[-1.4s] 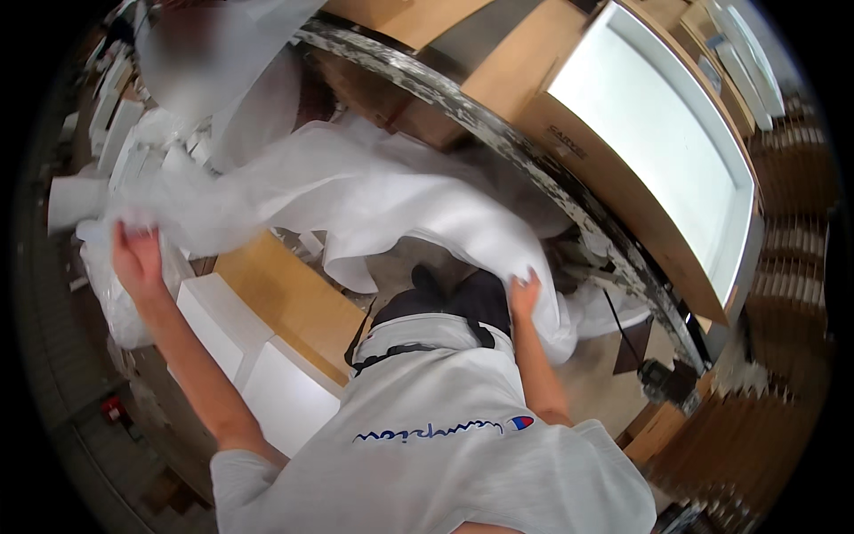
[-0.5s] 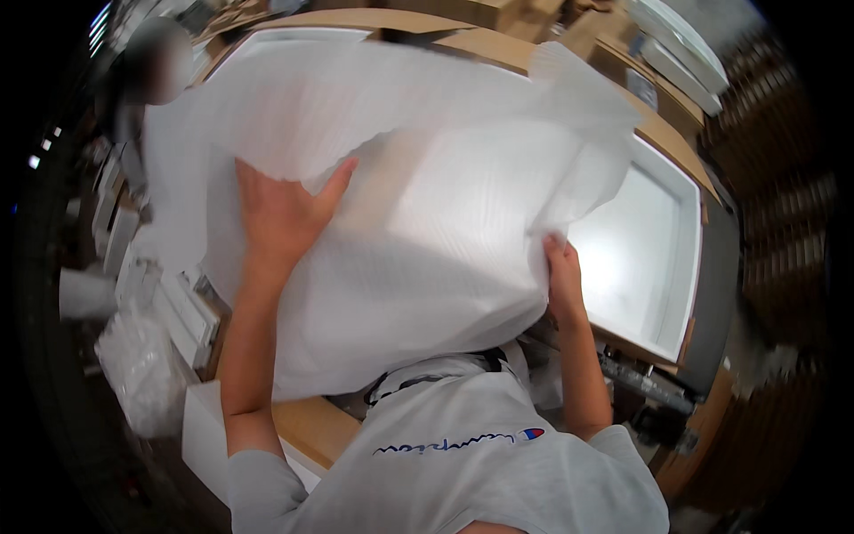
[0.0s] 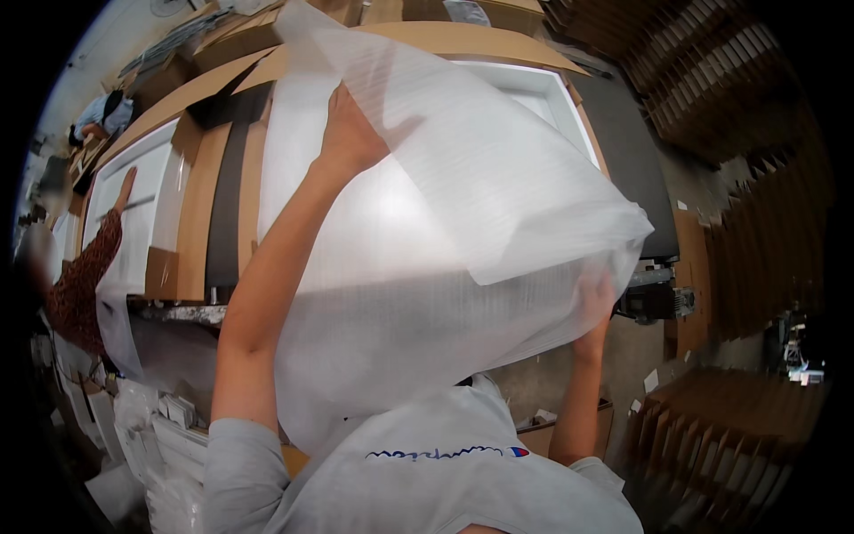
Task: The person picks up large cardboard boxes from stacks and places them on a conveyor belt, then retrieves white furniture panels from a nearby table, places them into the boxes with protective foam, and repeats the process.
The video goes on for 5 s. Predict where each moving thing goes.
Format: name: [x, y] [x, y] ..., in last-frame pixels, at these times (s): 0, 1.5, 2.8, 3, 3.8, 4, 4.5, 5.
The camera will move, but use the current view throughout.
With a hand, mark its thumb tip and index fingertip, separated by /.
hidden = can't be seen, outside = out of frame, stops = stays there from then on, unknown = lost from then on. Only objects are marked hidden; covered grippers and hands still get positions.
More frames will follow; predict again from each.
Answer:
translucent white foam wrap sheet: [434, 234] [406, 217] [440, 219] [432, 220] [425, 232] [430, 227] [419, 238] [402, 204]
left hand: [413, 118]/[389, 60] [380, 243]/[366, 221] [325, 317]/[324, 322] [290, 336]/[290, 343] [377, 195]/[351, 175] [373, 187]/[350, 167] [364, 190]/[342, 170] [310, 437]/[306, 437]
right hand: [583, 278]/[585, 261] [459, 176]/[450, 152] [519, 179]/[525, 158] [528, 137]/[530, 125] [503, 139]/[497, 122] [487, 142]/[483, 129] [470, 150]/[464, 127] [417, 137]/[409, 121]

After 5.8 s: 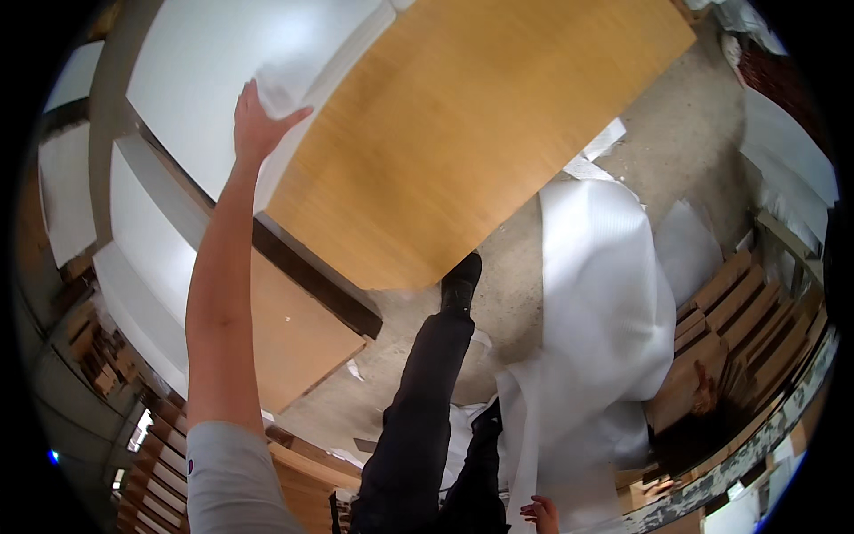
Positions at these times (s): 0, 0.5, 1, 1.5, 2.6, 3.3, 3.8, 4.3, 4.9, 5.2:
white furniture panel: [240, 67] [266, 104] [169, 123] hidden outside outside [639, 523] [641, 514] stops
left hand: [300, 118]/[253, 88] [304, 179]/[290, 141] [257, 267]/[237, 207] unknown
right hand: [536, 505]/[531, 499] [516, 478]/[510, 467] [542, 500]/[539, 489] [515, 488]/[511, 477] outside outside outside outside outside [412, 518]/[410, 515]

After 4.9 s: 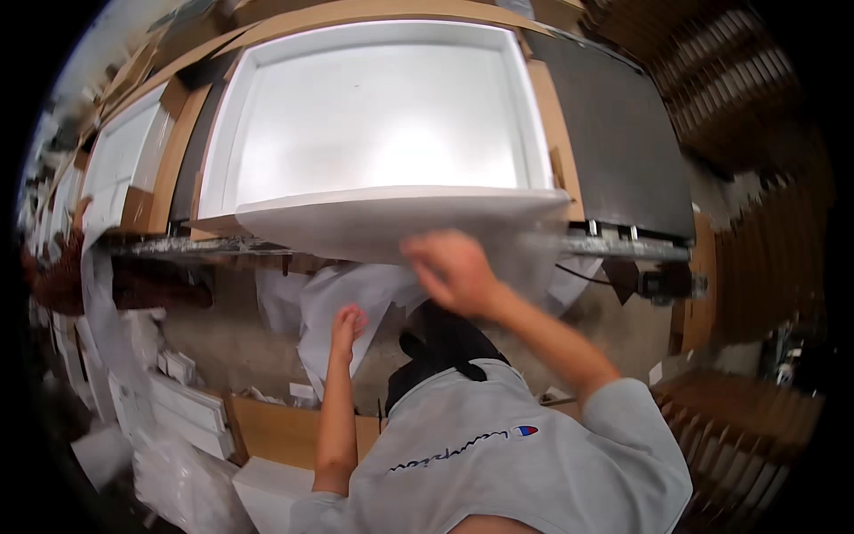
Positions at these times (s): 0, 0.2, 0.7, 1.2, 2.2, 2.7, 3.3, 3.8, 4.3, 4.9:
large foam-lined cardboard box: [701, 280] [701, 280] [701, 280] [701, 280] [701, 280] [701, 280] [701, 280] [684, 312] [672, 308] [718, 288]
left hand: [353, 314]/[354, 311] [380, 356]/[380, 359] [478, 338]/[474, 340] [565, 346]/[558, 343] [684, 302]/[676, 297] [700, 297]/[693, 293] [679, 285]/[675, 286] [678, 264]/[672, 264] [688, 234]/[675, 229] [727, 246]/[724, 242]
right hand: [421, 262]/[412, 249] [558, 390]/[558, 389] [535, 439]/[533, 439] [591, 457]/[587, 454] [696, 370]/[693, 371] [715, 308]/[712, 306] [683, 348]/[675, 354] [676, 350]/[673, 351] [688, 380]/[687, 379] [700, 382]/[698, 382]

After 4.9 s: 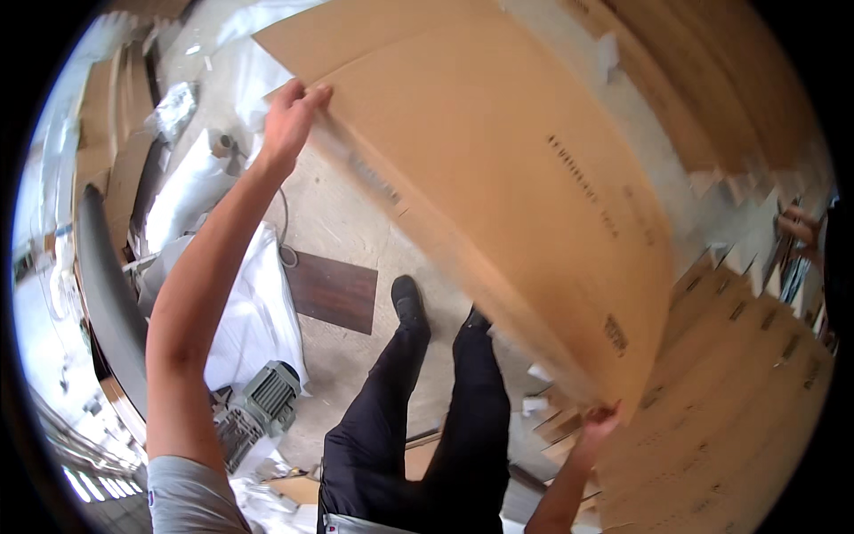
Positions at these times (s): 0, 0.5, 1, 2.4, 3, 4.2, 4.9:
large foam-lined cardboard box: [507, 174] hidden [128, 478] [139, 435] [145, 456] [130, 389] [119, 404]
right hand: [619, 402]/[614, 397] [501, 233]/[469, 219] unknown

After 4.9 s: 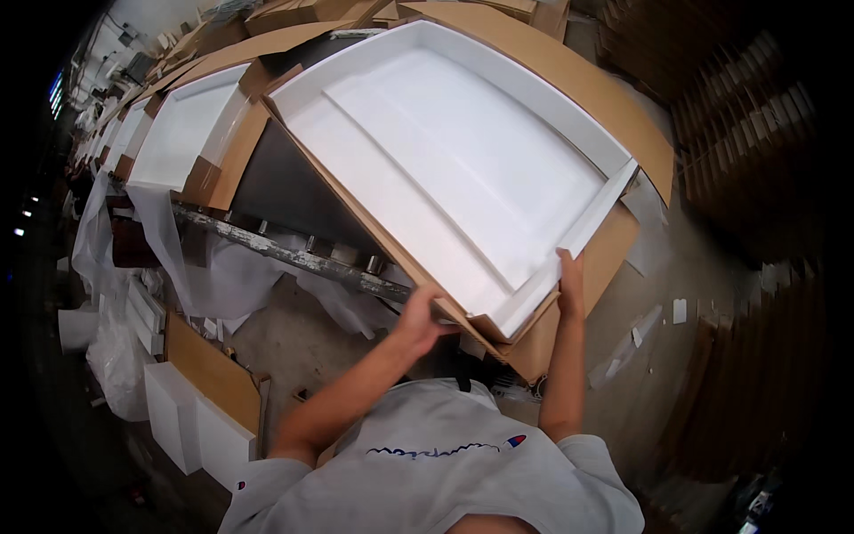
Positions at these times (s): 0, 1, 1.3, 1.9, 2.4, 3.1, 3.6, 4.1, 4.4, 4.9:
large foam-lined cardboard box: [447, 180] [384, 148] [408, 175] [397, 201] [219, 282] stops
long white foam strip: [420, 194] [382, 181] [368, 224] [358, 281] [331, 290] hidden hidden hidden hidden hidden
left hand: [442, 290]/[453, 285] [268, 157]/[270, 153] [263, 227]/[268, 216] [314, 245]/[314, 238] [292, 303]/[285, 292] [308, 473]/[314, 470] [314, 471]/[319, 468] [307, 492]/[319, 483] [315, 492]/[320, 481] [310, 474]/[311, 465]
right hand: [558, 253]/[571, 238] [474, 245]/[494, 226] [460, 297]/[470, 279] [431, 322]/[436, 311] [361, 284]/[363, 264] [343, 328]/[348, 326] [182, 370]/[185, 370] [253, 454]/[250, 450] [282, 470]/[271, 464] [275, 451]/[272, 442]

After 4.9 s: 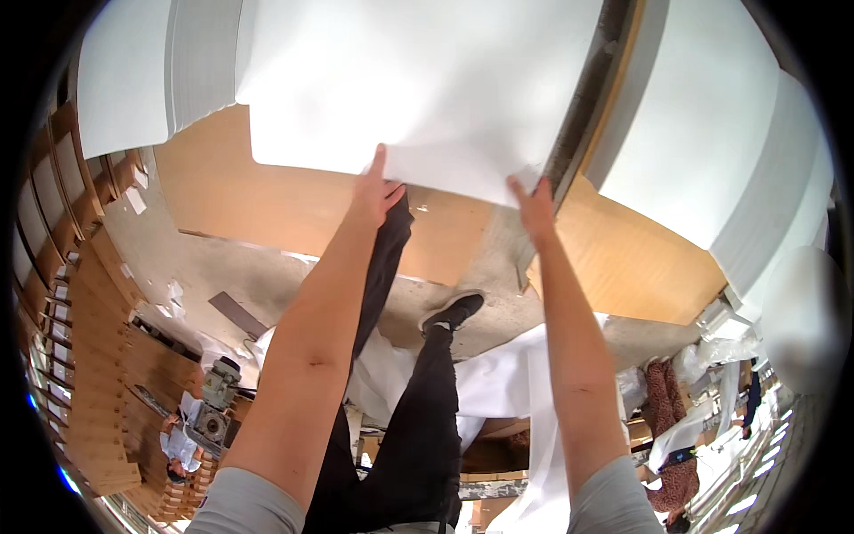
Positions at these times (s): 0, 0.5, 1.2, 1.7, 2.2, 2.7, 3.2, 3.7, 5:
white furniture panel: [414, 80] [313, 403] outside outside outside outside outside outside [356, 506]
left hand: [382, 146]/[393, 163] [290, 381]/[305, 366] outside/[249, 529] outside outside outside [470, 531]/[470, 514] outside/[488, 533] [389, 519]/[395, 514]
right hand: [512, 181]/[533, 178] [600, 309]/[567, 283] [507, 406]/[479, 375] outside outside outside/[351, 531] outside/[339, 533] [334, 498]/[332, 491] [278, 468]/[272, 462]

